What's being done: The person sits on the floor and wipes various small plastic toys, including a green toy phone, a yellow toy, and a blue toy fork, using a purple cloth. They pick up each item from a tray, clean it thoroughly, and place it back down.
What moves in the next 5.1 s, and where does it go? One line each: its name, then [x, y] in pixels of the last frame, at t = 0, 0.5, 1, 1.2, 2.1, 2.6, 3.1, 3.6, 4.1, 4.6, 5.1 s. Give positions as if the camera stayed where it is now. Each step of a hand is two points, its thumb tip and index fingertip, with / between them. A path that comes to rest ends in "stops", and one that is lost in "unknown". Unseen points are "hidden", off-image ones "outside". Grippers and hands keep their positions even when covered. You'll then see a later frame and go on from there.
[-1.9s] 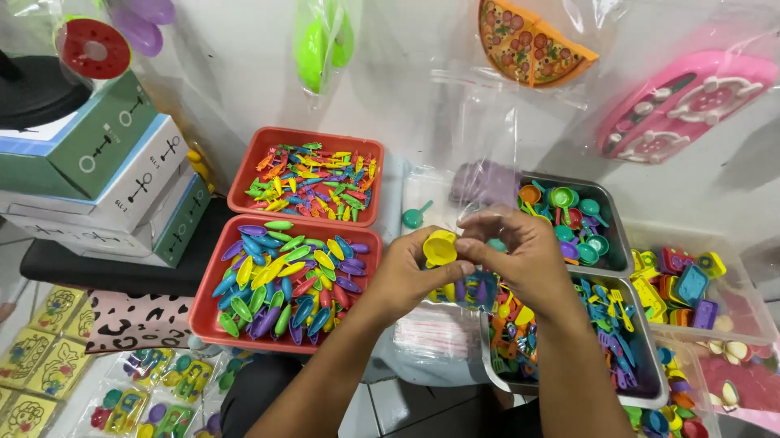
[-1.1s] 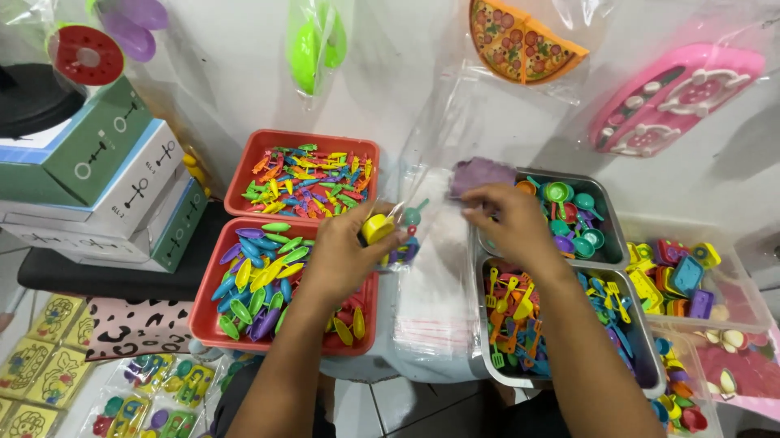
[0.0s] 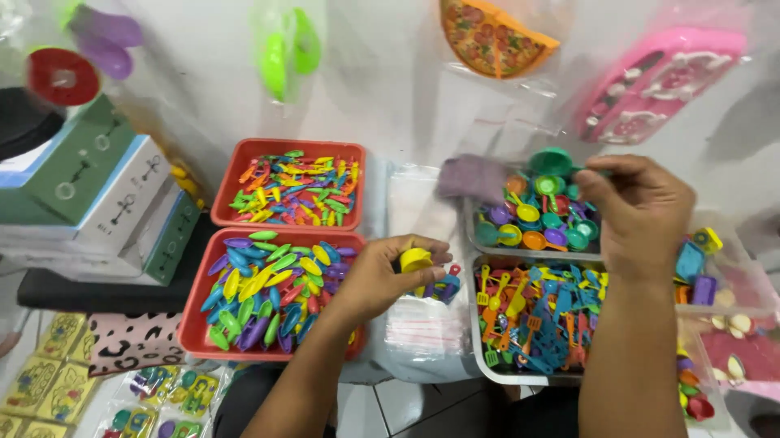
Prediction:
clear plastic bag of small toys: [434, 265] [462, 277] [458, 275] [451, 274] [433, 252] [433, 250] [433, 243] [431, 241] [429, 249] [432, 267] [447, 265]
teal toy frying pan: [553, 163] [658, 198] [496, 251] [485, 278] [448, 248] [447, 252] [447, 249] [446, 246] [444, 253] [452, 266] [468, 268]
left hand: [439, 278]/[443, 251] [465, 297]/[467, 272] [463, 292]/[463, 274] [458, 289]/[461, 270] [439, 257]/[436, 231] [416, 227]/[430, 213] [411, 225]/[410, 202] [409, 224]/[373, 176] [419, 227]/[411, 220] [414, 227]/[411, 225] [457, 278]/[439, 211]
right hand: [583, 182]/[600, 164] [660, 218]/[688, 204] [589, 221]/[609, 181] [588, 213]/[640, 125] [462, 233]/[462, 223] [477, 229]/[474, 220] [477, 227]/[476, 222] [476, 227]/[500, 186] [475, 230]/[478, 218] [478, 250]/[478, 230] [461, 253]/[454, 248]

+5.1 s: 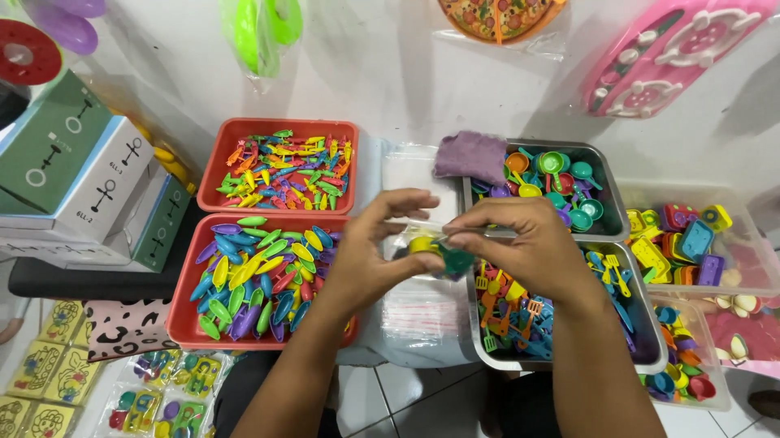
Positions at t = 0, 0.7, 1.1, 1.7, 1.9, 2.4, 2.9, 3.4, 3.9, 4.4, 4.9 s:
clear plastic bag of small toys: [439, 252] [426, 213] [435, 211] [433, 225] [437, 224] [446, 209] [446, 209] [378, 159] outside outside [252, 337]
teal toy frying pan: [457, 259] [443, 198] [449, 195] [446, 210] [449, 208] [458, 185] [459, 187] [388, 136] outside outside [245, 327]
left hand: [449, 266]/[429, 193] [429, 232]/[415, 211] [432, 236]/[418, 217] [377, 194]/[378, 189] [377, 194]/[361, 155] [436, 249]/[430, 212] [441, 249]/[431, 212] [368, 210]/[347, 170] outside outside [258, 345]/[254, 348]
right hand: [453, 239]/[446, 233] [458, 236]/[450, 198] [451, 240]/[448, 202] [451, 259]/[443, 221] [450, 257]/[444, 222] [460, 234]/[458, 203] [459, 231]/[457, 204] [483, 186]/[495, 127] outside/[235, 422] [276, 394]/[278, 399] [319, 370]/[320, 376]

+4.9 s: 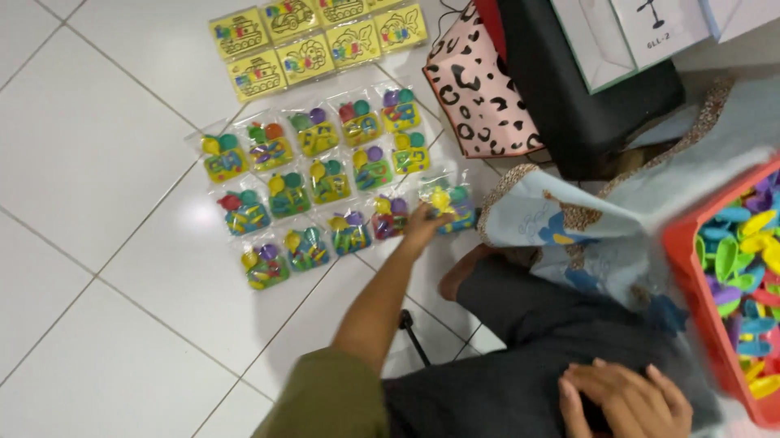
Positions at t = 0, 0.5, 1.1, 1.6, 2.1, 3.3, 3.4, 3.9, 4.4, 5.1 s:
clear plastic bag of small toys: [448, 204] [452, 193] [432, 197] [447, 230] hidden hidden hidden hidden hidden hidden
teal toy frying pan: [458, 195] [459, 177] [438, 183] [451, 216] hidden hidden hidden hidden hidden hidden
left hand: [451, 220]/[435, 210] [453, 202]/[446, 196] [433, 207]/[414, 202] [432, 241]/[415, 223] outside [570, 349]/[625, 318] [633, 362]/[669, 345] outside outside outside
right hand: [573, 377]/[576, 387] [572, 418]/[559, 393] [557, 382]/[565, 387] [569, 405]/[590, 385] outside outside outside outside outside outside

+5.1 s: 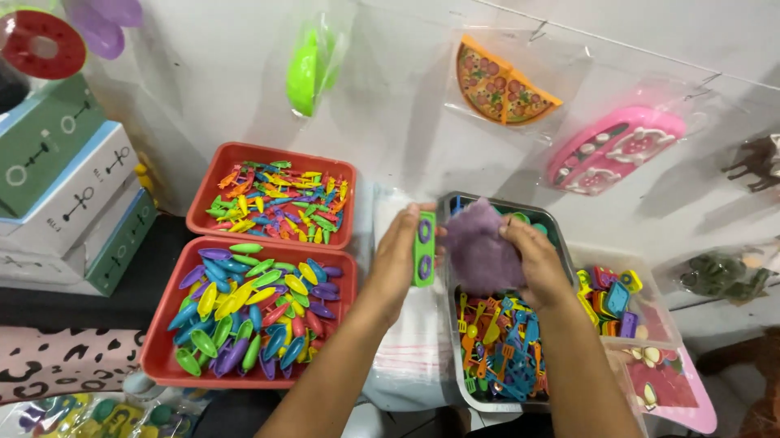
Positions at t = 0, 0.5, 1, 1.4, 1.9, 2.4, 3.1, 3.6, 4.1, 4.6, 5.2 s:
green toy stove with purple burners: [424, 248] [447, 258] [459, 256] [455, 260] [461, 256] [454, 261] [419, 244] [432, 257] [449, 242] [464, 246] [433, 251]
purple cloth: [483, 249] [459, 258] [462, 268] [476, 275] [470, 280] [466, 279] [430, 266] [452, 276] [471, 264] [486, 266] [437, 268]
left hand: [410, 208]/[433, 208] [433, 228]/[461, 217] [447, 234]/[470, 223] [444, 229]/[472, 218] [453, 235]/[478, 218] [439, 234]/[471, 222] [395, 219]/[428, 206] [418, 218]/[429, 207] [431, 227]/[435, 210] [441, 236]/[448, 222] [423, 224]/[425, 193]
right hand: [505, 229]/[496, 223] [464, 290]/[461, 262] [471, 287]/[467, 267] [489, 271]/[482, 251] [460, 286]/[463, 273] [454, 290]/[464, 273] [436, 304]/[430, 270] [457, 279]/[445, 279] [478, 271]/[466, 265] [500, 257]/[492, 267] [443, 297]/[442, 266]

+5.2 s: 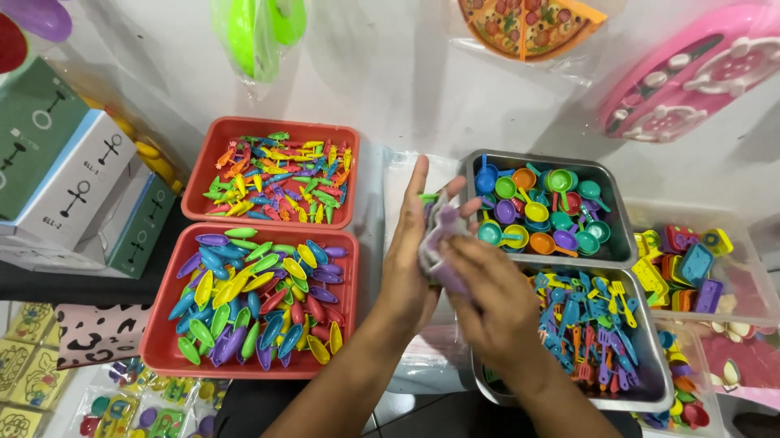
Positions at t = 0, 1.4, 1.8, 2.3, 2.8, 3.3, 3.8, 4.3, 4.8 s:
green toy stove with purple burners: [431, 231] [459, 255] [435, 242] [408, 223] hidden hidden hidden [430, 231] [440, 246]
purple cloth: [445, 247] [491, 233] [458, 226] [427, 245] [479, 232] [440, 237] [450, 240] [449, 256] [466, 249]
left hand: [414, 200]/[422, 157] [453, 211]/[478, 176] [409, 195]/[458, 172] [370, 204]/[429, 176] [476, 246]/[490, 216] [409, 203]/[443, 170] [417, 207]/[453, 172] [392, 200]/[441, 168] [418, 210]/[458, 175]
right hand: [447, 285]/[444, 249] [490, 260]/[489, 218] [463, 271]/[455, 228] [432, 299]/[424, 261] [474, 262]/[480, 223] [442, 288]/[439, 238] [450, 284]/[444, 245] [451, 289]/[441, 265] [470, 281]/[462, 244]

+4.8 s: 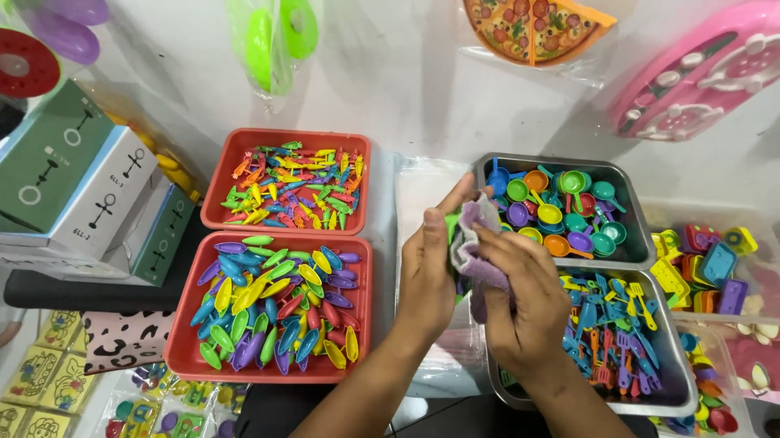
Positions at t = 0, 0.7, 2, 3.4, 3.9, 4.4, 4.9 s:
green toy stove with purple burners: [453, 249] [467, 233] [457, 247] [413, 236] [436, 244] [440, 247] [424, 231]
purple cloth: [479, 252] [482, 254] [487, 241] [444, 244] [462, 243] [472, 246] [446, 274]
left hand: [431, 214]/[470, 179] [453, 215]/[475, 186] [435, 209]/[474, 175] [382, 198]/[427, 180] [400, 188]/[454, 177] [409, 192]/[457, 183] [385, 201]/[444, 174]
right hand: [483, 283]/[475, 247] [485, 270]/[480, 244] [491, 265]/[486, 240] [456, 269]/[439, 251] [469, 261]/[451, 249] [478, 258]/[469, 250] [440, 298]/[442, 270]

